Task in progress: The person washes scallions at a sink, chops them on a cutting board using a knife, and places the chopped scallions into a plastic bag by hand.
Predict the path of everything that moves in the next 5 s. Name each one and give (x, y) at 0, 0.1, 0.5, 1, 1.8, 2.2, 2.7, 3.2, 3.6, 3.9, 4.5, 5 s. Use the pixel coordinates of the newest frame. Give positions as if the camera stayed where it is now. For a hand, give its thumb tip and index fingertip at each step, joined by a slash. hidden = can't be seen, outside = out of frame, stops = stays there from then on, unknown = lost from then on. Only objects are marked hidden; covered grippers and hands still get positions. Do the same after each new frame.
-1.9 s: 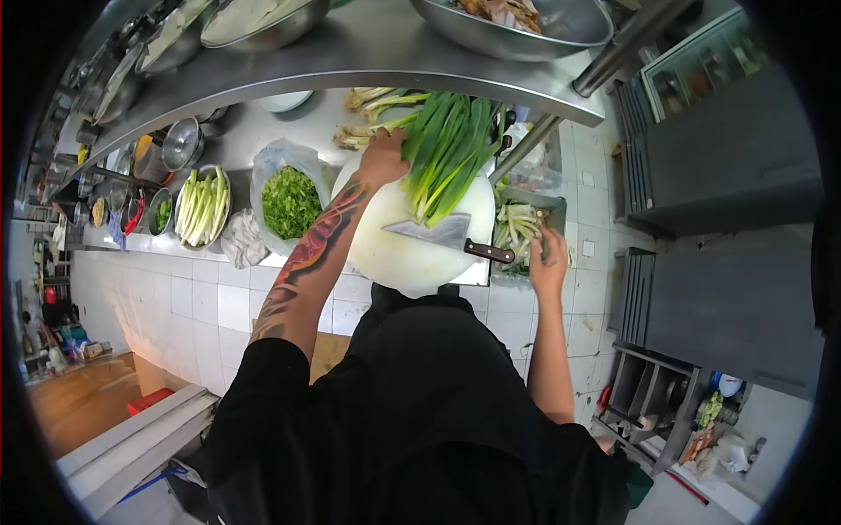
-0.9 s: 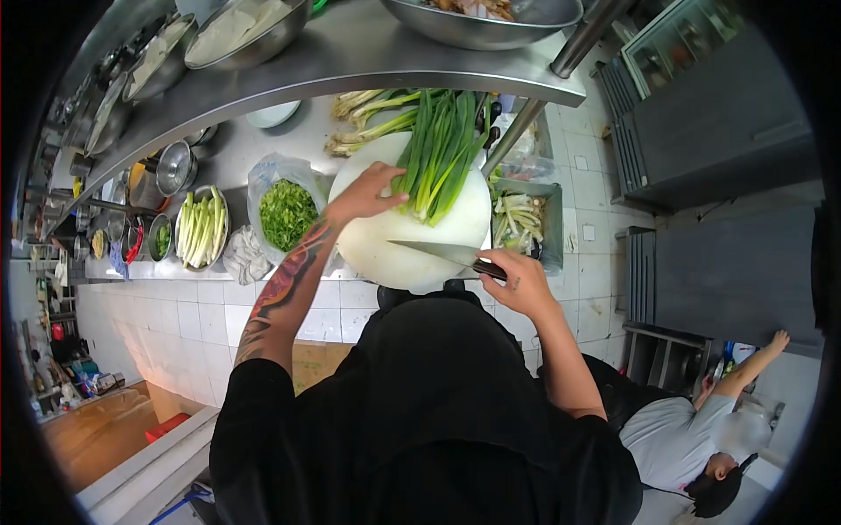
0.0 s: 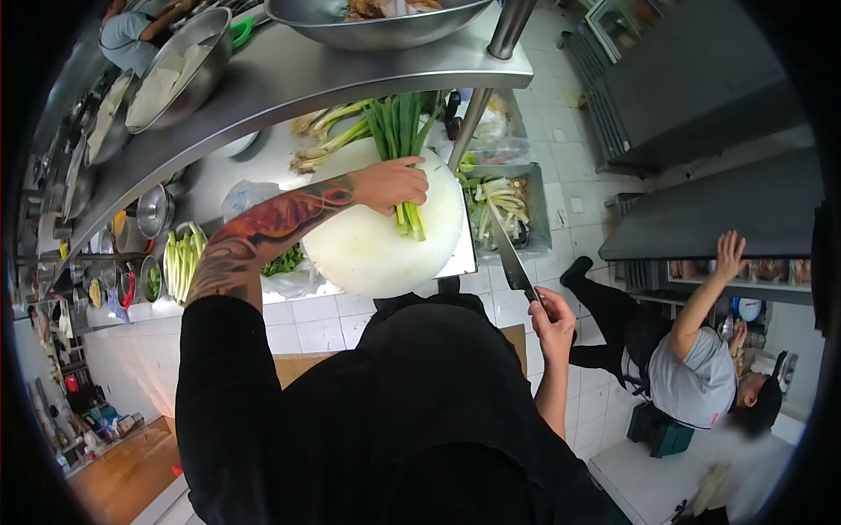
kitchen knife with dark handle: (511, 260) (505, 257) (457, 245) (472, 229) (525, 218) (551, 197) (430, 212) (420, 206) (414, 209) (436, 209) (427, 198) (403, 194)
bunch of trimmed green scallions: (399, 157) (394, 159) (220, 302) (331, 222) (330, 236) (330, 236) (330, 236) (330, 236) (330, 236) (330, 236) (325, 231) (348, 249)
small scallion leaf scrap: hidden hidden (412, 205) (412, 205) (424, 213) (466, 190) hidden hidden hidden hidden hidden hidden
left hand: (394, 205)/(410, 201) (397, 208)/(412, 199) (255, 288)/(239, 270) (374, 199)/(355, 165) (406, 214)/(413, 205) (463, 206)/(452, 179) (313, 306)/(317, 301) (355, 398)/(352, 395) (286, 360)/(294, 353) (280, 362)/(280, 361) (375, 214)/(339, 160) (386, 222)/(365, 195)
right hand: (533, 300)/(536, 286) (528, 291)/(529, 278) (483, 268)/(482, 246) (491, 258)/(492, 236) (539, 258)/(543, 236) (571, 224)/(571, 206) (476, 226)/(471, 210) (454, 228)/(459, 222) (445, 231)/(454, 231) (452, 234)/(457, 220) (449, 231)/(451, 229) (430, 210)/(431, 201)

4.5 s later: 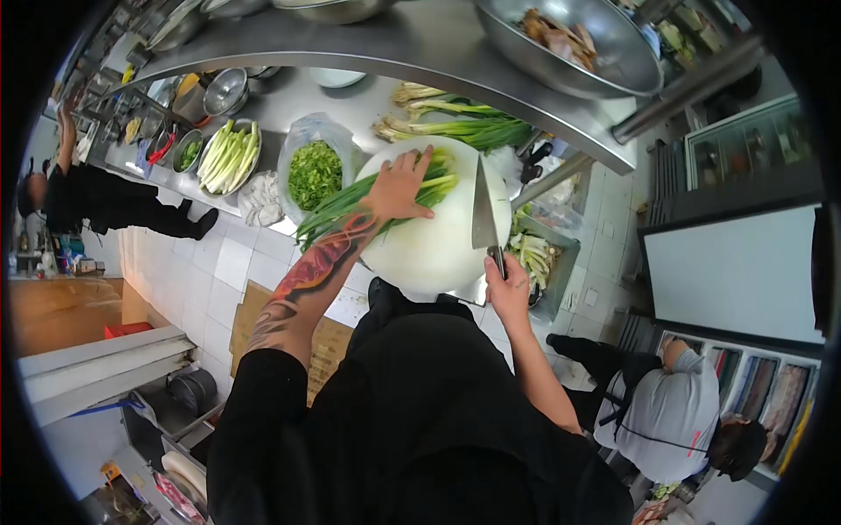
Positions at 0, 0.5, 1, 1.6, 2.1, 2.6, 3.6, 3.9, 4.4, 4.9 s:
kitchen knife with dark handle: (485, 220) (466, 205) (453, 213) (461, 220) (441, 207) (466, 184) (459, 184) (464, 193) (446, 221) (437, 205)
bunch of trimmed green scallions: (374, 199) (385, 226) (374, 230) (373, 231) (370, 232) (366, 233) (368, 232) (368, 237) stops
left hand: (428, 209)/(425, 145) (435, 222)/(431, 188) (426, 227)/(424, 198) (422, 226)/(420, 198) (420, 223)/(417, 199) (419, 223)/(421, 192) (423, 227)/(426, 214) (417, 228)/(426, 214) (417, 230)/(427, 213) unknown
right hand: (486, 258)/(487, 258) (481, 232)/(485, 225) (466, 243)/(470, 235) (467, 243)/(473, 221) (458, 243)/(464, 216) (444, 221)/(438, 196) (458, 217)/(461, 194) (476, 240)/(484, 212) (468, 255)/(481, 248) (457, 237)/(470, 239)

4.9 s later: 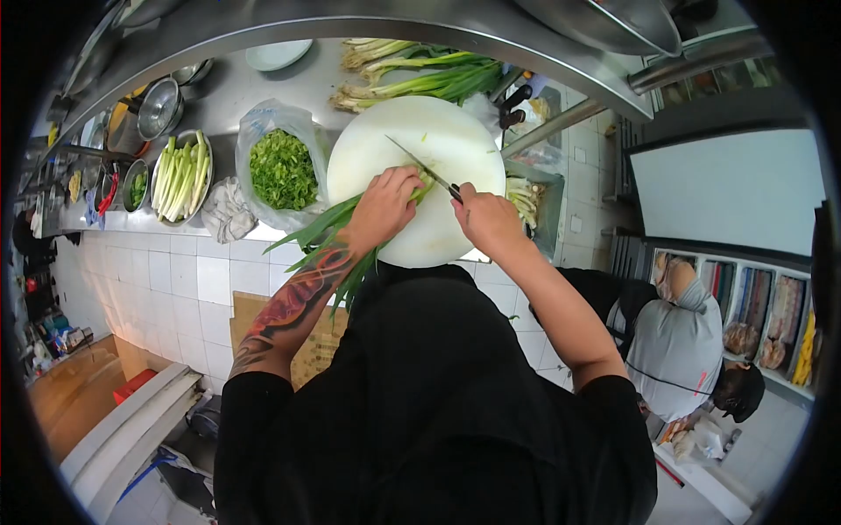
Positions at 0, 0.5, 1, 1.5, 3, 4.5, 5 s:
kitchen knife with dark handle: (428, 172) (442, 188) (419, 171) (425, 175) (418, 179) (424, 191) (420, 189)
right hand: (458, 202)/(472, 202) (465, 220)/(481, 218) (450, 201)/(466, 199) (454, 203)/(470, 201) (444, 201)/(462, 204) (456, 219)/(475, 220) (446, 214)/(464, 214)

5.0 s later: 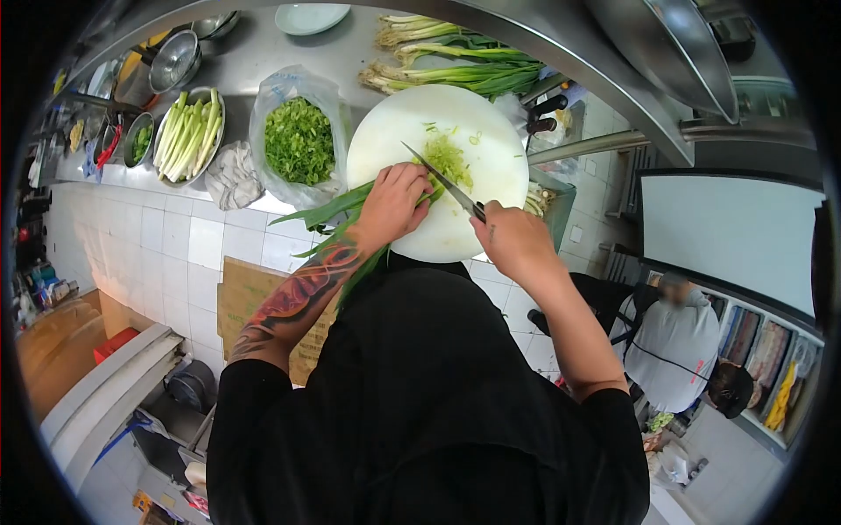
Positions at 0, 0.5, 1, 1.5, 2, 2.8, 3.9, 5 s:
kitchen knife with dark handle: (448, 185) (435, 172) (432, 177) (440, 181) (428, 176) (435, 188) (418, 177) (443, 173)
left hand: (424, 200)/(428, 185) (422, 199)/(427, 186) (422, 201)/(425, 188) (418, 212)/(423, 191) (414, 208)/(420, 189) (413, 207)/(417, 189) (409, 208)/(409, 191) (409, 208)/(408, 193)
right hand: (472, 215)/(489, 217) (463, 204)/(479, 207) (460, 208)/(477, 212) (466, 212)/(484, 214) (458, 208)/(475, 211) (459, 215)/(477, 218) (448, 207)/(464, 208) (465, 200)/(484, 205)

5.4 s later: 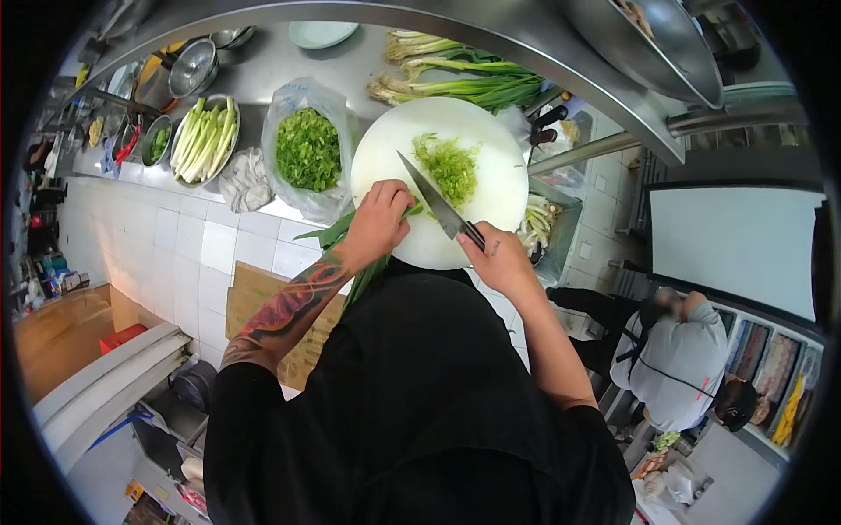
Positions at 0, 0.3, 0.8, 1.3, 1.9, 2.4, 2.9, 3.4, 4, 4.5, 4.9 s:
kitchen knife with dark handle: (440, 205) (468, 183) (448, 186) (448, 194) (430, 177) (431, 184) (431, 183) (419, 174) (419, 175) (430, 194) (419, 188)
bunch of trimmed green scallions: (360, 232) (377, 220) (373, 222) (370, 225) (365, 229) stops
left hand: (406, 218)/(410, 199) (424, 203)/(428, 186) (423, 203)/(425, 191) (422, 205)/(427, 191) (415, 206)/(424, 193) (415, 206)/(423, 193) (415, 207)/(422, 195) (415, 208)/(421, 196) (415, 208)/(417, 198) stops
right hand: (462, 233)/(476, 239) (484, 214)/(497, 219) (471, 218)/(486, 218) (474, 228)/(490, 230) (458, 206)/(475, 208) (453, 207)/(471, 210) (454, 209)/(472, 214) (447, 204)/(463, 209) (447, 204)/(463, 206) (458, 223)/(474, 223) (448, 215)/(463, 215)

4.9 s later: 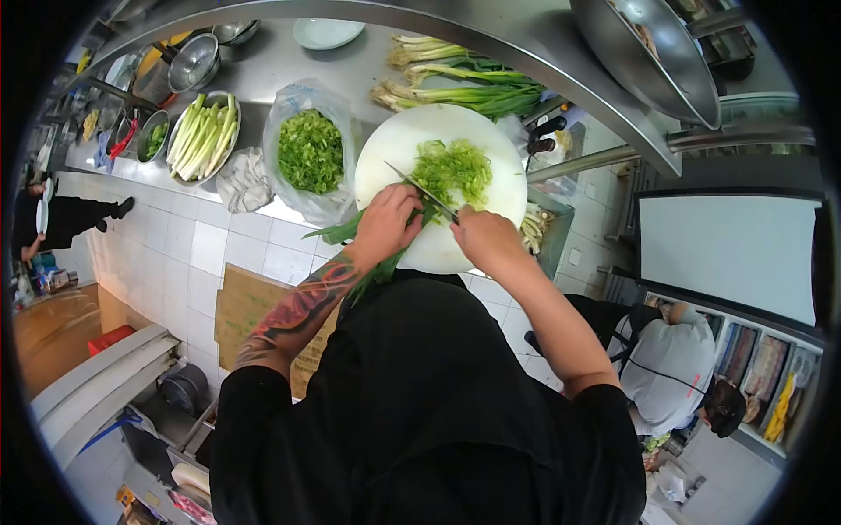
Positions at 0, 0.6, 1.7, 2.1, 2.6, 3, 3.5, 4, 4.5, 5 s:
kitchen knife with dark handle: (426, 193) (416, 188) (412, 193) (421, 203) (424, 194) (447, 187) (435, 193) (431, 190) (427, 189) (424, 189)

